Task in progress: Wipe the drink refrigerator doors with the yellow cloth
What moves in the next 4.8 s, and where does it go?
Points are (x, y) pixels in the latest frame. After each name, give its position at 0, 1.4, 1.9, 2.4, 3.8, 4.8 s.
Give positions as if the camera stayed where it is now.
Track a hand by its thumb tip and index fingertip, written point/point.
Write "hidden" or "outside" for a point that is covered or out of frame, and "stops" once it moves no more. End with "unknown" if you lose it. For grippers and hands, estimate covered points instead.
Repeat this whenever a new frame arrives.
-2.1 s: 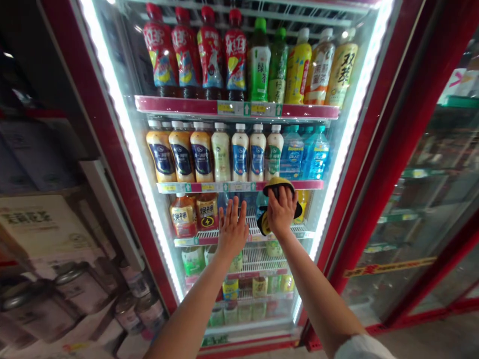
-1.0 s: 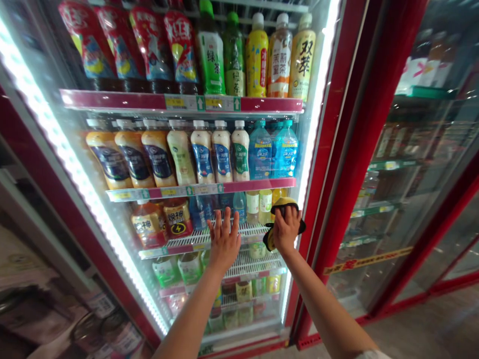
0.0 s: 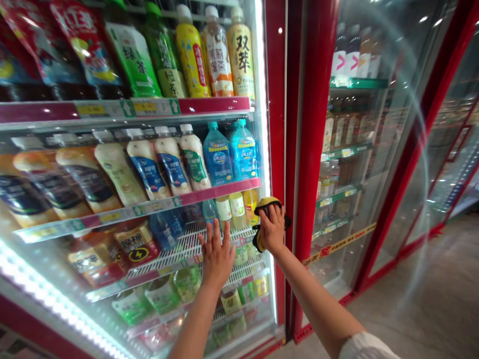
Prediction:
yellow and black cloth: (269, 221) (262, 231) (253, 239) (235, 243) (203, 257) (179, 273)
left hand: (233, 245)/(228, 224) (230, 255)/(228, 234) (211, 270)/(207, 246) (191, 281)/(186, 254) (139, 307)/(133, 280) (100, 334)/(108, 300)
right hand: (263, 217)/(257, 208) (253, 233)/(247, 223) (242, 245)/(236, 235) (225, 251)/(218, 239) (193, 265)/(187, 250) (168, 281)/(163, 263)

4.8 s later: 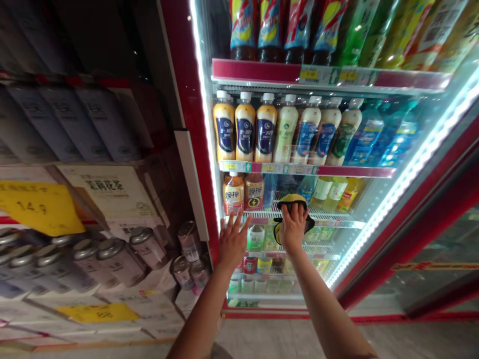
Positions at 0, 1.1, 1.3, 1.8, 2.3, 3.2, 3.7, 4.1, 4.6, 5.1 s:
yellow and black cloth: (293, 217) (255, 216) (249, 230) (238, 234) (235, 241) (237, 200) (214, 181) (209, 161) (217, 191) (223, 227)
left hand: (242, 235)/(251, 216) (219, 244)/(221, 225) (215, 247)/(214, 228) (211, 249)/(207, 231) (210, 252)/(207, 232) (206, 247)/(204, 228) (193, 212)/(181, 188) (178, 189)/(174, 157) (184, 216)/(194, 193) (197, 254)/(206, 234)
right hand: (283, 220)/(279, 206) (245, 223)/(238, 211) (239, 237)/(229, 231) (228, 241)/(218, 236) (220, 246)/(214, 244) (228, 204)/(217, 197) (198, 193)/(185, 188) (196, 168)/(178, 160) (206, 200)/(191, 194) (214, 238)/(203, 235)

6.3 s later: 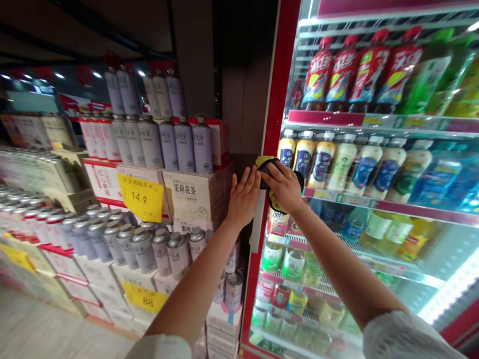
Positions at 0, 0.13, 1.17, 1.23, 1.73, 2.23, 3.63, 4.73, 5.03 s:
yellow and black cloth: (279, 179) (278, 180) (271, 250) (272, 251) (294, 238) (282, 236) (321, 264) (358, 279) (383, 287)
left hand: (252, 195)/(259, 173) (253, 192)/(259, 171) (247, 271)/(256, 253) (248, 273)/(256, 254) (253, 274)/(267, 255) (252, 264)/(260, 241) (278, 269)/(289, 251) (323, 274)/(341, 260) (332, 277)/(352, 263)
right hand: (270, 183)/(258, 174) (270, 181)/(258, 171) (263, 258)/(254, 253) (263, 259)/(254, 254) (282, 241)/(273, 236) (273, 242)/(264, 234) (309, 261)/(303, 252) (355, 278)/(358, 262) (381, 285)/(396, 273)

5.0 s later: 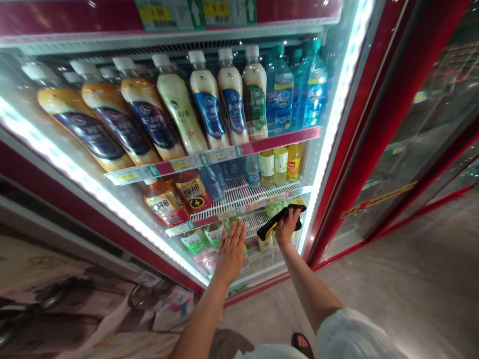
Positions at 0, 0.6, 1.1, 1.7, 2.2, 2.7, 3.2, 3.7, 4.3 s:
yellow and black cloth: (281, 220) (288, 215) (297, 207) (307, 206) (303, 214) (300, 221) (302, 215) (311, 209) (308, 215)
left hand: (237, 246)/(246, 226) (256, 241)/(267, 222) (273, 238)/(283, 219) (276, 237)/(285, 218) (277, 244)/(286, 227) (283, 237)/(290, 225) (286, 232)/(290, 223) (285, 230)/(290, 221) (280, 231)/(287, 222)
right hand: (281, 219)/(287, 204) (290, 212)/(300, 199) (293, 208)/(300, 193) (307, 203)/(315, 191) (308, 205)/(317, 197) (300, 217)/(306, 207) (297, 207)/(300, 197) (305, 203)/(305, 193) (300, 208)/(302, 198)

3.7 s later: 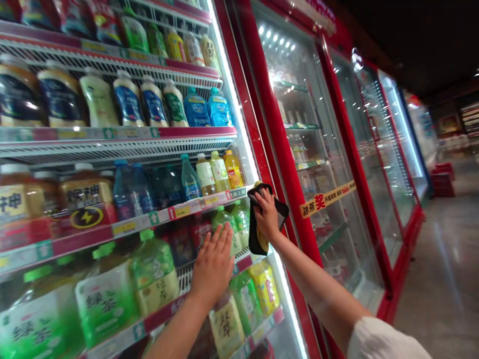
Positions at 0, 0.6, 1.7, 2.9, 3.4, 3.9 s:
yellow and black cloth: (266, 216) (267, 228) (251, 253) (199, 270) (185, 273) (157, 278)
left hand: (235, 254)/(234, 227) (231, 263)/(233, 235) (194, 295)/(198, 260) (132, 336)/(135, 293) (114, 353)/(101, 310) outside/(65, 329)
right hand: (257, 210)/(250, 196) (253, 220)/(251, 204) (234, 247)/(225, 242) (179, 259)/(162, 251) (169, 262)/(141, 256) (135, 269)/(105, 262)

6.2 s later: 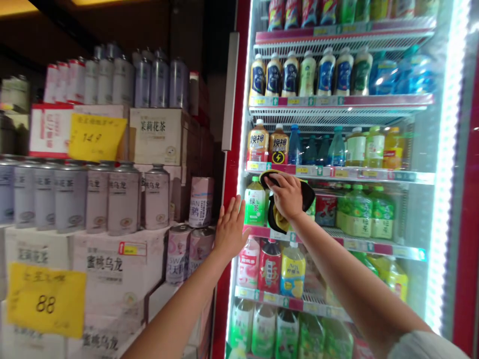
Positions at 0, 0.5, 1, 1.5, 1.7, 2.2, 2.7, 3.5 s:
yellow and black cloth: (286, 199) (274, 184) (264, 176) (255, 181) (247, 207) (249, 229) (252, 219) (287, 216)
left hand: (247, 226)/(245, 200) (236, 227)/(235, 200) (232, 228)/(233, 205) (223, 236)/(227, 211) (222, 236)/(225, 209) (219, 244)/(220, 216) (218, 244)/(221, 215) (255, 238)/(258, 212)
right hand: (270, 187)/(261, 180) (256, 179)/(249, 164) (247, 171)/(240, 159) (241, 176)/(231, 165) (231, 205)/(219, 199) (235, 231)/(220, 224) (238, 218)/(228, 206) (272, 215)/(261, 201)

